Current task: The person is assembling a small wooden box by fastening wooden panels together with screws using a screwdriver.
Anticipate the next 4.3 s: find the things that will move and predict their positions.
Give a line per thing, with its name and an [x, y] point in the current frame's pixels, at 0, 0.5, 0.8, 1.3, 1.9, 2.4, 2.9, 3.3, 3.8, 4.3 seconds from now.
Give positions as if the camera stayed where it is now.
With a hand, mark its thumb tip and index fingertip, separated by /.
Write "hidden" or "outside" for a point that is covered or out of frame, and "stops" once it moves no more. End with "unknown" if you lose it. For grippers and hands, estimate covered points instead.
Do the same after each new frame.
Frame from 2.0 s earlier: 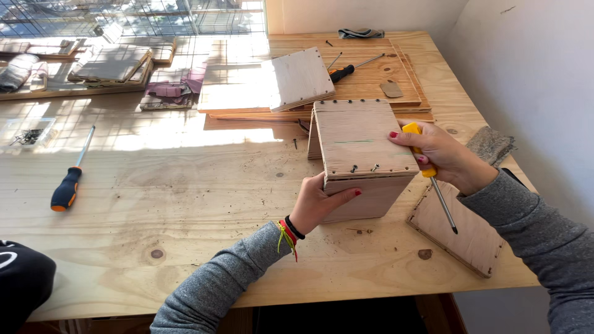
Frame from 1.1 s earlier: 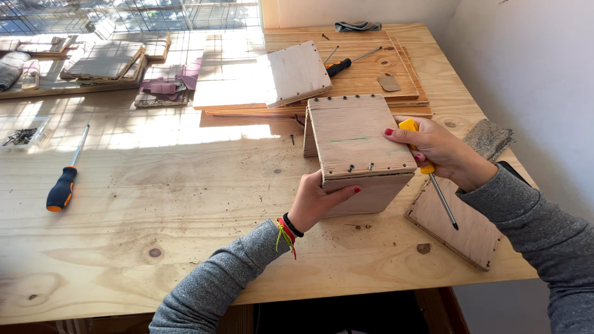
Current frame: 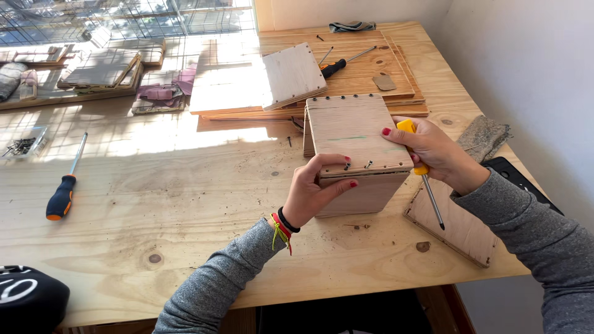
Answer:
yellow-handled screwdriver: [420, 169] [498, 98] [460, 97] [382, 102] [378, 99] [395, 108] [388, 110] [396, 110] [394, 115] [396, 116]
left hand: [356, 182]/[347, 158] [351, 184]/[342, 169] [333, 171]/[343, 166] [327, 169]/[344, 165] [326, 166]/[342, 164] [350, 182]/[339, 165] [345, 180]/[344, 164] [339, 177]/[345, 163] stops
right hand: [383, 129]/[380, 121] [516, 28]/[515, 46] outside/[520, 56] [416, 14]/[416, 60] [405, 10]/[399, 44] [418, 71]/[407, 65] [449, 58]/[412, 67] [404, 46]/[465, 82] [423, 76]/[429, 67] [430, 82]/[418, 70]

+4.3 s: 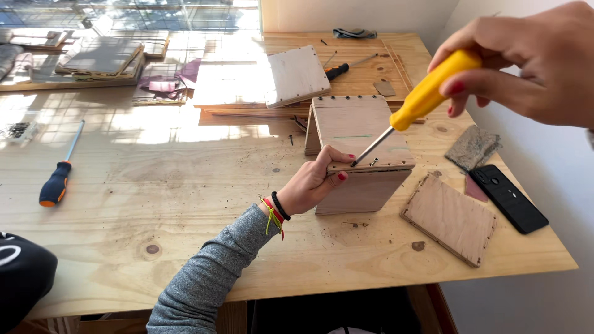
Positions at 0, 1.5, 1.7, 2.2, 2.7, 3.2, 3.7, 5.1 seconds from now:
yellow-handled screwdriver: [408, 113] [396, 118] [383, 119] [385, 120] [396, 98] [420, 99] [411, 107] [415, 111]
right hand: [443, 81]/[431, 71] [429, 101]/[410, 82] [386, 103]/[396, 83] [408, 117]/[375, 101] [403, 68]/[414, 45] [429, 50]/[440, 30] [418, 85]/[415, 53] [449, 84]/[415, 71]

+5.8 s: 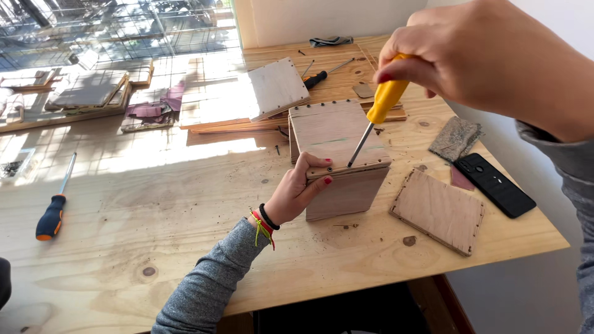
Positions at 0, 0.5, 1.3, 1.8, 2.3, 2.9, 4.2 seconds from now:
yellow-handled screwdriver: [381, 109] [381, 113] [379, 111] [379, 112] [368, 110] [421, 171] [402, 172]
small dark screw: [350, 165] [350, 164] [351, 166] [350, 166] [349, 164] [318, 146] [318, 146]
left hand: [327, 180]/[326, 165] [327, 178]/[326, 163] [328, 179]/[328, 164] [327, 179]/[328, 163] [328, 177]/[326, 163] [331, 178]/[323, 162] [331, 176]/[319, 153]
right hand: [385, 77]/[386, 78] [415, 86]/[386, 88] [363, 98]/[406, 72] [367, 75]/[397, 82] [378, 92]/[391, 84] [385, 173]/[389, 145] [376, 167]/[377, 122]

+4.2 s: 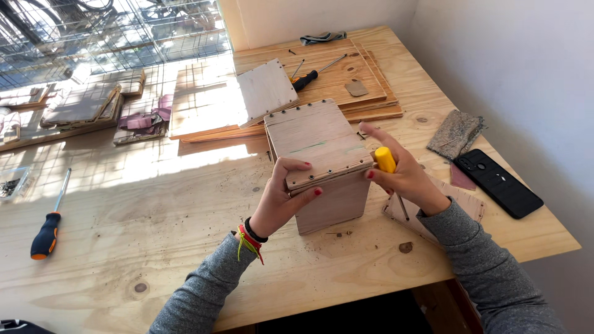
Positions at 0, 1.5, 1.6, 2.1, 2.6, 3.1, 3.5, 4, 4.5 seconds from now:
yellow-handled screwdriver: [392, 178] [366, 176] [365, 175] [367, 170] [410, 176] [393, 156] [385, 146] hidden hidden
partly assembled wooden box: [321, 163] [327, 156] [327, 155] [330, 152] [329, 151] [323, 151] [320, 149] [319, 157] [317, 158]
left hand: [318, 187]/[305, 163] [346, 208]/[265, 149] [345, 207]/[265, 149] [344, 209]/[284, 148] [345, 205]/[340, 163] [338, 198]/[331, 168] [335, 193]/[321, 165] [319, 184]/[316, 149] [320, 185]/[314, 147]
right hand: [364, 175]/[365, 127] [365, 135]/[366, 139] [367, 134]/[367, 138] [364, 133]/[363, 137] [435, 117]/[397, 140] [372, 124]/[365, 113] [378, 134]/[386, 138] [370, 149]/[377, 146] [312, 159]/[318, 159]

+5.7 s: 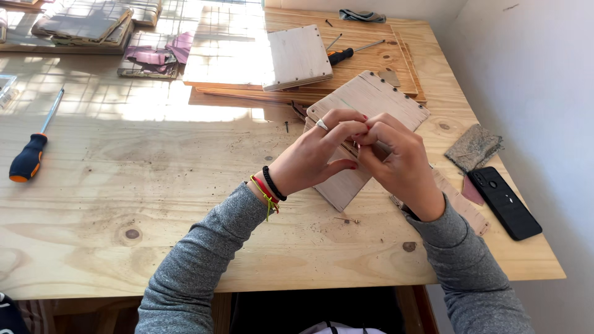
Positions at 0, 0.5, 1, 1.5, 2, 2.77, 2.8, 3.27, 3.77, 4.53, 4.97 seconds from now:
yellow-handled screwdriver: hidden hidden [423, 145] [447, 118] [469, 34] [409, 56] [408, 57] [427, 64] [423, 65] [411, 74] [412, 76]
left hand: [360, 166]/[370, 129] [360, 168]/[363, 130] [358, 164]/[361, 124] [357, 163]/[354, 125] [358, 148]/[355, 123] [361, 148]/[358, 132] [361, 147]/[359, 135] [351, 140]/[364, 132] [338, 144]/[358, 126] [336, 149]/[355, 127] [336, 150]/[355, 128]
right hand: [363, 142]/[364, 145] [361, 146]/[363, 149] [450, 100]/[440, 98] [433, 106]/[443, 98] [458, 26]/outside [426, 51]/outside [427, 52]/outside [458, 12]/outside outside/[488, 28] [422, 5]/[495, 53] [441, 24]/[444, 39]

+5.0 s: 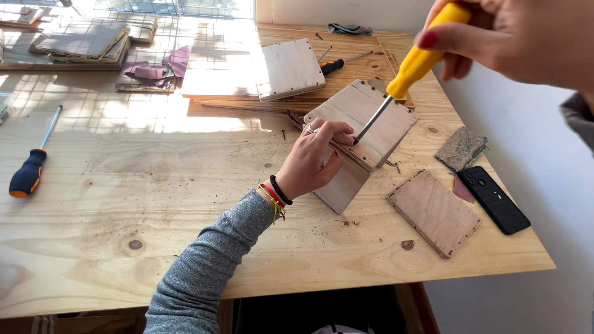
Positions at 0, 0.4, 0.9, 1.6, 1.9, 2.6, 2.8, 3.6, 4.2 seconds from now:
yellow-handled screwdriver: [403, 82] [392, 81] [392, 76] [391, 77] [401, 74] [410, 66] [421, 63] [399, 77] [398, 75]
right hand: [423, 38]/[427, 50] [435, 41]/[405, 37] [441, 32]/[414, 23] [412, 26]/[414, 35] [417, 52]/[391, 36] [402, 36]/[416, 38] [397, 24]/[413, 36] [395, 56]/[405, 52] [389, 52]/[415, 49]

